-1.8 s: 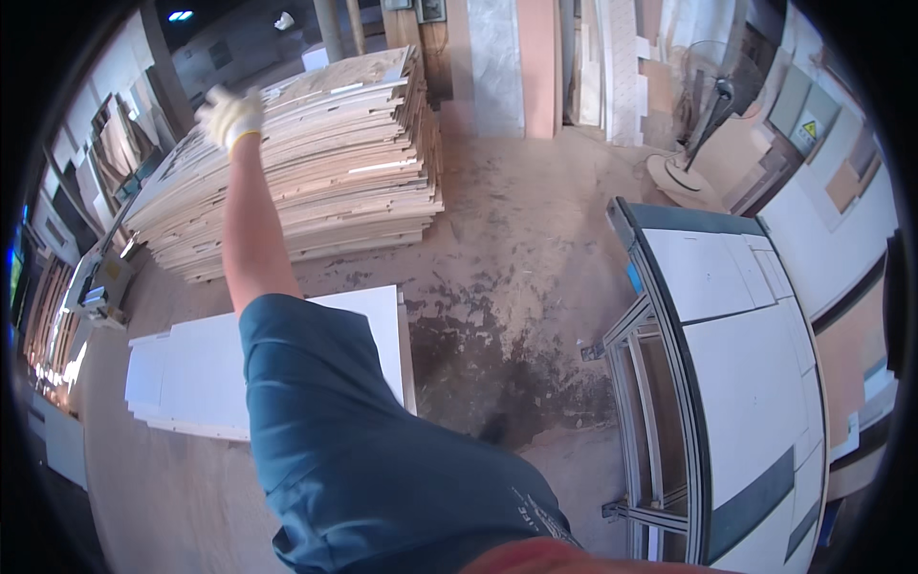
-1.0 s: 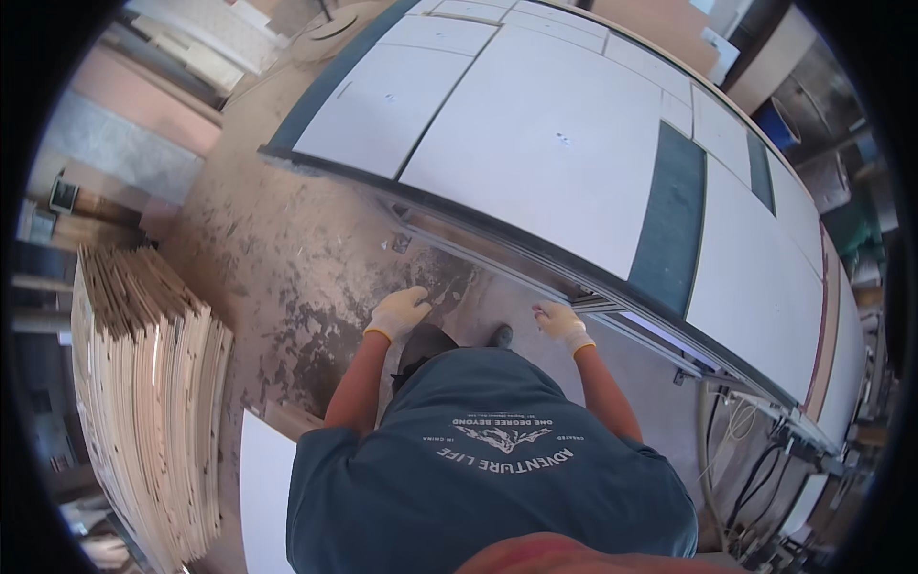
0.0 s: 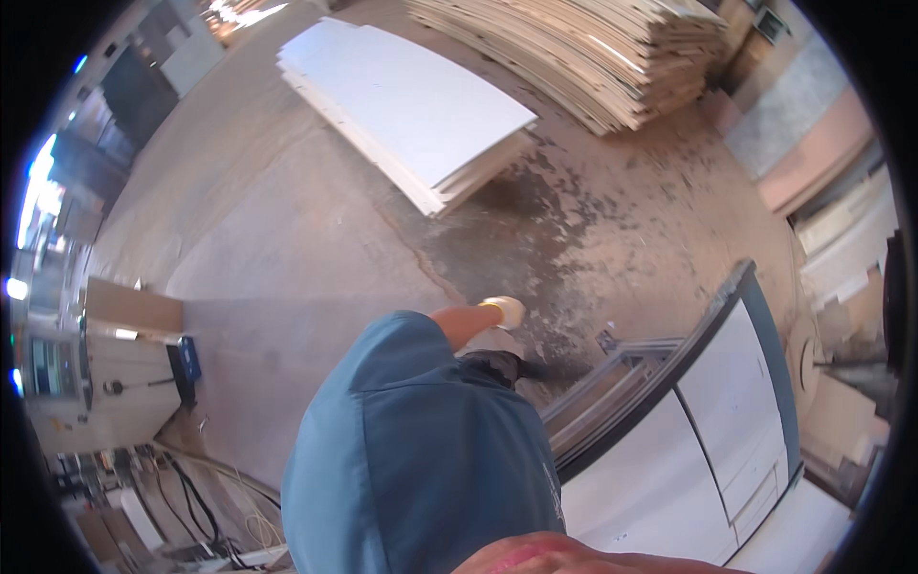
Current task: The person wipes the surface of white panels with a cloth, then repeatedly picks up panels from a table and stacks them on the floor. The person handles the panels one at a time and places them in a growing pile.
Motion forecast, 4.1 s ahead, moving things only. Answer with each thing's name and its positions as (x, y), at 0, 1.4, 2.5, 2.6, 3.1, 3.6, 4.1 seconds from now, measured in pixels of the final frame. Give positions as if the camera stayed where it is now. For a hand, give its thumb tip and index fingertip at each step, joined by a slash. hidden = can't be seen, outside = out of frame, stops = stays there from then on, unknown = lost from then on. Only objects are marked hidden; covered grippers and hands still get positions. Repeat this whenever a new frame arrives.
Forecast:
left hand: (508, 324)/(509, 324) (394, 284)/(391, 282) (468, 274)/(461, 270) (514, 269)/(512, 262) (700, 301)/(699, 296) (724, 335)/(736, 329) (753, 354)/(738, 342)
right hand: (572, 546)/(577, 555) (291, 452)/(305, 449) (428, 460)/(428, 455) (491, 464)/(490, 460) (664, 383)/(678, 395) (665, 400)/(649, 422) (679, 424)/(663, 410)

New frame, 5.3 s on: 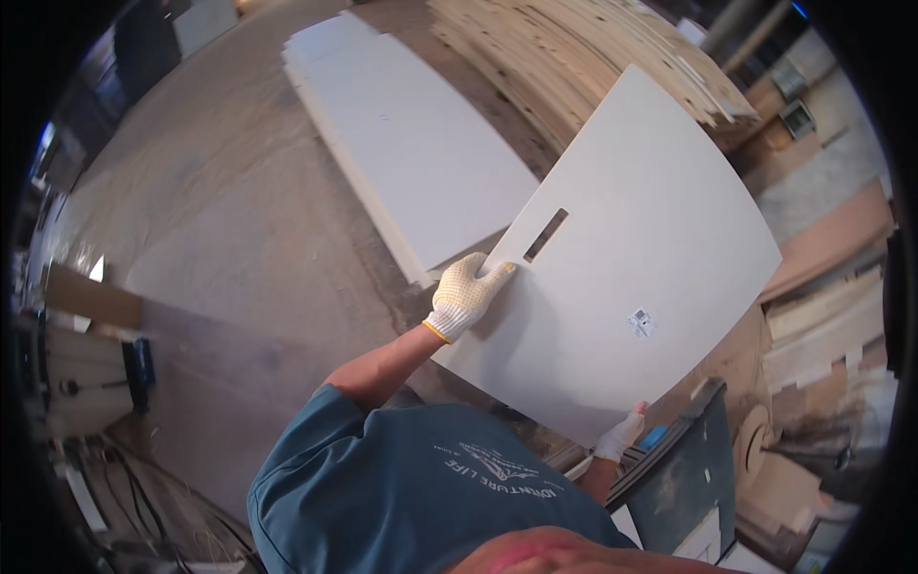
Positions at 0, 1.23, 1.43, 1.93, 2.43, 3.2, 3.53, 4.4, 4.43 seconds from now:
small white panel with slot: (624, 265) (181, 122) (205, 84) (285, 27) (321, 25) (327, 45) (320, 31) hidden hidden
left hand: (506, 266)/(485, 269) (168, 201)/(178, 209) (176, 151)/(181, 159) (257, 46)/(253, 55) (303, 38)/(300, 44) (315, 39)/(316, 37) (287, 75)/(284, 80) (255, 214)/(267, 223) (254, 226)/(266, 236)
right hand: (643, 400)/(630, 384) (218, 113)/(228, 118) (244, 89)/(253, 96) (304, 55)/(305, 65) (316, 54)/(315, 64) (225, 110)/(222, 121) (255, 86)/(257, 90) (207, 232)/(214, 236) (201, 241)/(208, 244)

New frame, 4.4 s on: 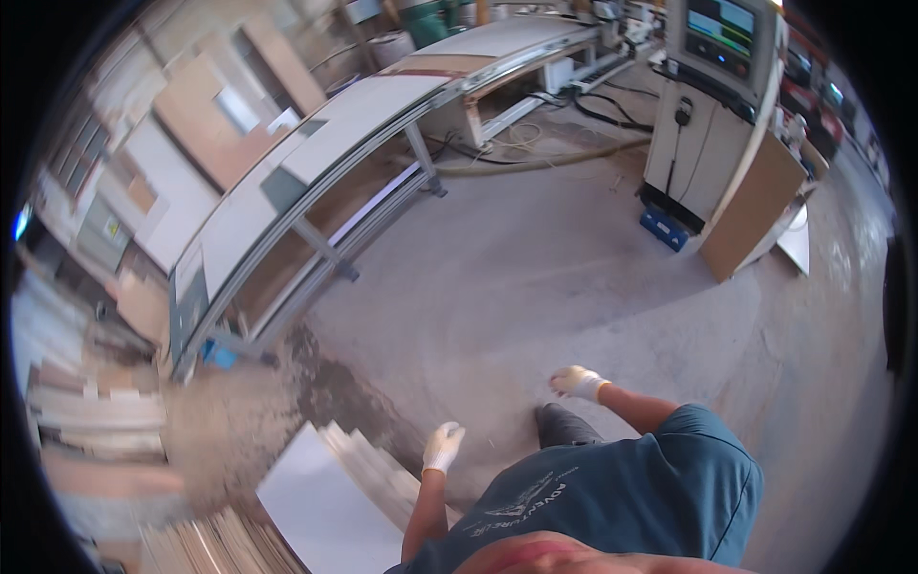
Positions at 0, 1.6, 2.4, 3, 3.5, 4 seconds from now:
large long white panel: (359, 115) (359, 115) (354, 116) (367, 128) (362, 127) (390, 159)
left hand: (462, 429)/(456, 426) (309, 202)/(301, 212) (294, 208)/(299, 221) (307, 234)/(310, 251) (357, 208)/(366, 220) (356, 201)/(364, 213)
right hand: (551, 386)/(548, 389) (441, 109)/(446, 109) (459, 82)/(469, 82) (486, 93)/(498, 95) (380, 111)/(381, 107) unknown

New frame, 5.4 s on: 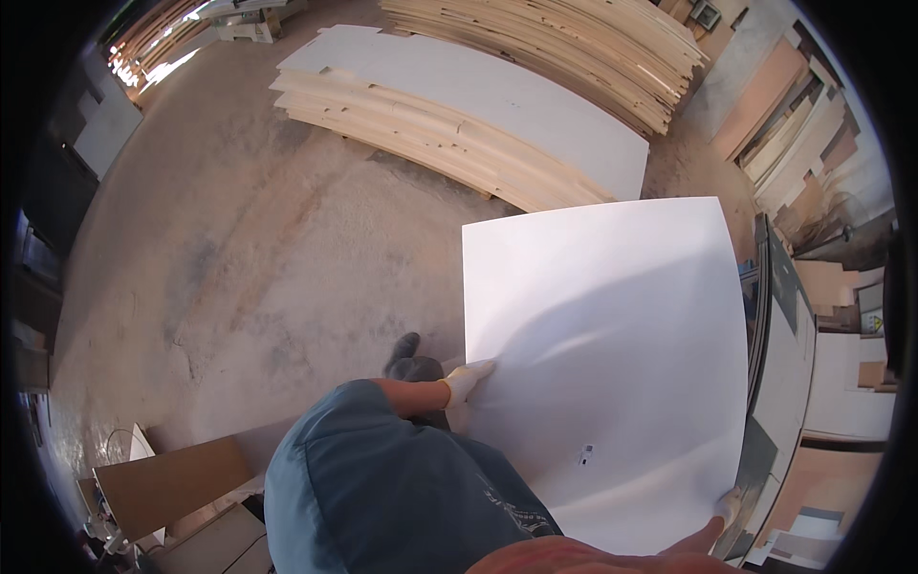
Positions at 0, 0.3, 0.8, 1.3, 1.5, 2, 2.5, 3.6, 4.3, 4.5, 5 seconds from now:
large long white panel: (600, 402) (553, 280) (471, 109) (400, 76) (375, 62) (358, 53) (371, 48) (399, 50) stops
left hand: (493, 362)/(497, 369) (425, 245)/(434, 266) (371, 119)/(377, 136) (328, 102)/(331, 122) (312, 90)/(315, 106) (303, 82)/(304, 97) (299, 88)/(305, 95) (341, 123)/(343, 123) (438, 151)/(427, 152) (443, 197)/(438, 199) (532, 229)/(530, 227)
right hand: (737, 484)/(733, 492) (755, 342)/(755, 363) (636, 102)/(647, 120) (518, 48)/(529, 60) (478, 30)/(490, 40) (436, 32)/(445, 33) (459, 85)/(476, 88) (424, 126)/(424, 137) (461, 237)/(462, 240) (440, 299)/(435, 302) (485, 368)/(485, 369)

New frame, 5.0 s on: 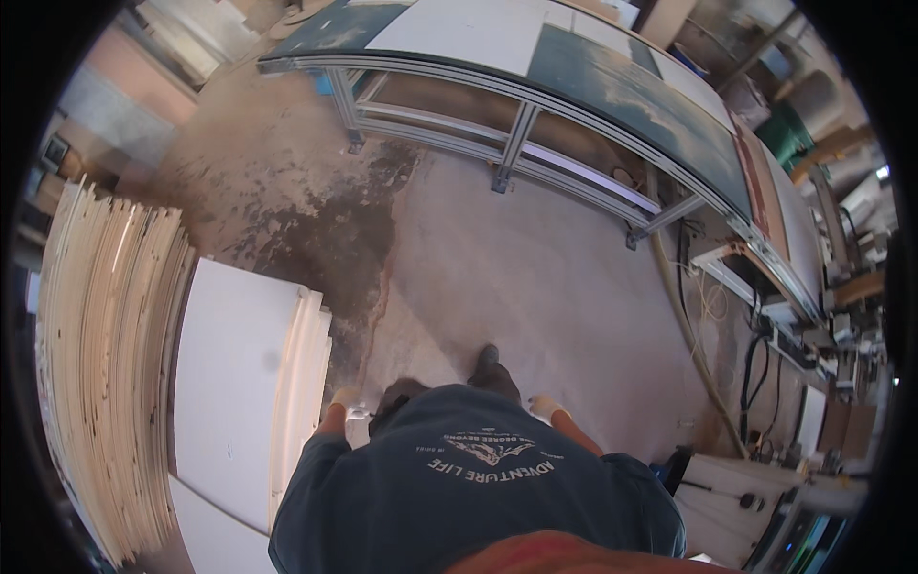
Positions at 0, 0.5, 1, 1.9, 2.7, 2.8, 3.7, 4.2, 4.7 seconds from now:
large white panel: (466, 32) (466, 32) (466, 32) (474, 24) (440, 101) (435, 99) (193, 308) (199, 373) (204, 377)
left hand: (362, 391)/(360, 392) (418, 294)/(416, 299) (373, 105)/(370, 108) (371, 50)/(357, 58) (347, 112)/(344, 133) (342, 107)/(339, 127) (300, 380)/(319, 364) (317, 400)/(329, 381) (321, 357)/(339, 345)
right hand: (529, 405)/(526, 401) (540, 225)/(535, 228) (536, 109)/(542, 106) (523, 81)/(537, 85) (548, 113)/(550, 132) (548, 109)/(552, 125) (183, 228)/(189, 228) (174, 352)/(179, 344) (188, 324)/(190, 312)

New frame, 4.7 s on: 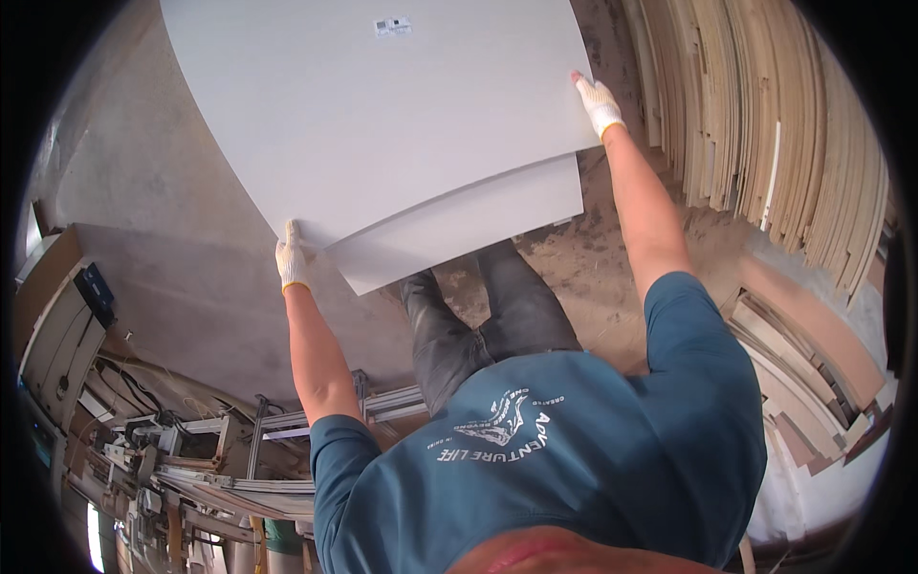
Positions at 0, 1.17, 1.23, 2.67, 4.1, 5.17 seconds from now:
large white panel: (390, 65) (408, 92) (408, 92) (510, 313) stops
left hand: (290, 220)/(296, 233) (344, 265)/(354, 245) (343, 262)/(353, 240) (437, 344)/(431, 342) (473, 475)/(482, 473) (532, 445)/(533, 439)
right hand: (569, 74)/(589, 83) (584, 184)/(563, 179) (580, 180)/(560, 175) (425, 436)/(427, 428) (416, 479)/(422, 477) (425, 477)/(426, 477)

